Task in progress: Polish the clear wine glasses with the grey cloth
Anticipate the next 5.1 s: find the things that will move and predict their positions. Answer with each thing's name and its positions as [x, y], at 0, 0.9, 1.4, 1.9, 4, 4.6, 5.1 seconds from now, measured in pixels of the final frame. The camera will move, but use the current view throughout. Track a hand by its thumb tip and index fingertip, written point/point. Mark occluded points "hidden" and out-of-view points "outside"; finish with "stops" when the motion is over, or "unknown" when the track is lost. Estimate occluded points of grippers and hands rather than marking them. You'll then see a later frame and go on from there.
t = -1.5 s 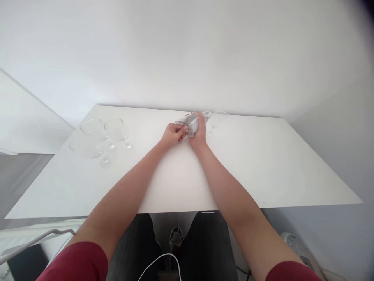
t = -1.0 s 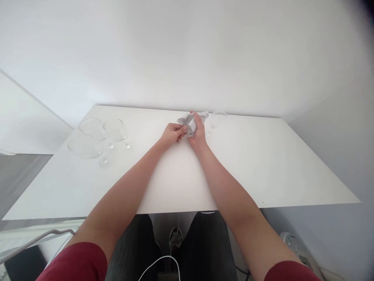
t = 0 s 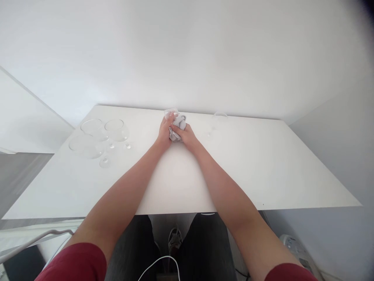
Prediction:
clear wine glass: [172, 120] [164, 120] [165, 120] [165, 120] [163, 119] [161, 119] [169, 120]
left hand: [173, 112]/[176, 113] [165, 109]/[169, 114] [171, 112]/[167, 113] [167, 112]/[168, 113] [161, 108]/[162, 112] [164, 110]/[161, 112] [173, 112]/[170, 115]

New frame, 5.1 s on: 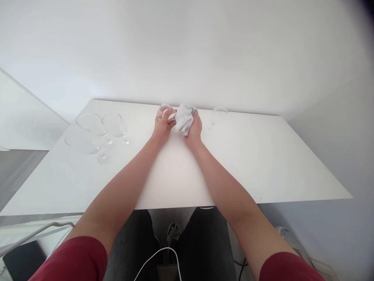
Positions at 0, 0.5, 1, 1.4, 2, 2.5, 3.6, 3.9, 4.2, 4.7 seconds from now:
grey cloth: [179, 119] [184, 120] [178, 122] [180, 130] [183, 131] [180, 125] [168, 139] stops
clear wine glass: [168, 115] [164, 116] [160, 112] [167, 112] [166, 113] [162, 113] [171, 112] [174, 112] [179, 112] [196, 114]
left hand: [172, 107]/[169, 110] [166, 105]/[167, 112] [158, 104]/[159, 106] [171, 109]/[167, 104] [171, 110]/[171, 108] [161, 104]/[164, 108] unknown

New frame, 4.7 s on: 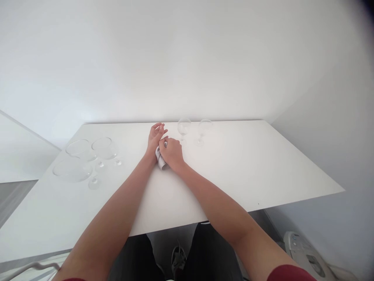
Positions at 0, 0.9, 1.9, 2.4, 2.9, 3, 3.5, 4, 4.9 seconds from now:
grey cloth: [160, 158] [165, 155] [160, 153] [129, 173] [161, 152] [162, 151] [163, 153] [163, 145] [160, 142]
clear wine glass: [183, 129] [197, 131] stops
clear wine glass: [107, 151] [107, 151] [107, 151] [107, 151] [161, 130] [159, 130] [157, 128] [150, 131] [155, 131]
left hand: [164, 126]/[163, 125] [162, 125]/[165, 130] [149, 124]/[152, 141] unknown
right hand: [162, 140]/[163, 149] [167, 136]/[166, 145] [161, 138]/[158, 141] [104, 162]/[102, 147] [164, 135]/[165, 138] [166, 134]/[168, 137] [162, 135]/[163, 137] [166, 144]/[166, 136] [155, 145]/[153, 132]

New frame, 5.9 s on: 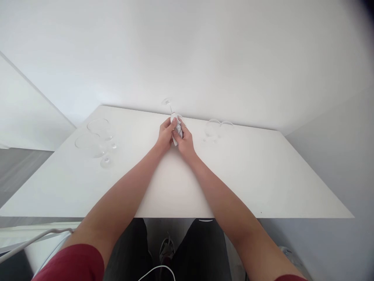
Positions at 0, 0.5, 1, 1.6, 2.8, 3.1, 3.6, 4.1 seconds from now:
grey cloth: [176, 128] [179, 126] [183, 127] [178, 127] [172, 140] [183, 134] [185, 131] [186, 126]
clear wine glass: [175, 119] [175, 117] [178, 119] [176, 118] [165, 123] [179, 124] [182, 127] [181, 126]
left hand: [175, 116]/[178, 118] [177, 117]/[181, 117] [181, 120]/[181, 114] [179, 118]/[179, 116] [158, 115]/[164, 123] [177, 118]/[178, 117] [181, 119]/[181, 110] [180, 121]/[177, 113]
right hand: [174, 129]/[176, 121] [178, 128]/[178, 125] [181, 128]/[182, 127] [176, 127]/[178, 126] [177, 127]/[178, 125] [189, 123]/[187, 125] [186, 127]/[194, 116] [183, 126]/[186, 124]

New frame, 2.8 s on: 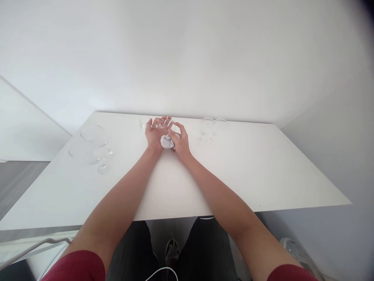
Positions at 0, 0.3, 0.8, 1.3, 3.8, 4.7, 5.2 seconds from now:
grey cloth: [167, 141] [177, 135] [180, 132] [180, 126] [186, 128] [184, 129] [183, 129]
clear wine glass: [159, 125] [173, 125] [177, 128] [175, 127] [184, 133] [184, 130] [182, 133]
left hand: [151, 118]/[157, 126] [170, 119]/[170, 118] [174, 120]/[174, 111] [173, 122]/[170, 115] [179, 129]/[176, 139] [178, 127]/[177, 137] [178, 129]/[172, 138]
right hand: [170, 128]/[172, 126] [182, 123]/[181, 125] [180, 128]/[188, 116] [177, 126]/[180, 125] [187, 124]/[188, 119] unknown

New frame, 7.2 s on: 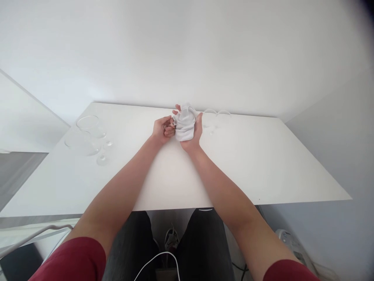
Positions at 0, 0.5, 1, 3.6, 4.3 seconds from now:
grey cloth: [185, 126] [179, 126] [180, 123] [175, 127] [180, 120]
clear wine glass: [184, 117] [181, 116] [182, 117] [158, 119] [167, 116]
left hand: [172, 116]/[170, 123] [165, 109]/[169, 122] [173, 114]/[171, 126] [149, 104]/[162, 108] [171, 112]/[166, 112]
right hand: [202, 109]/[183, 106] [189, 112]/[176, 111] [177, 117]/[181, 112] [177, 117]/[176, 122] [190, 113]/[183, 110]

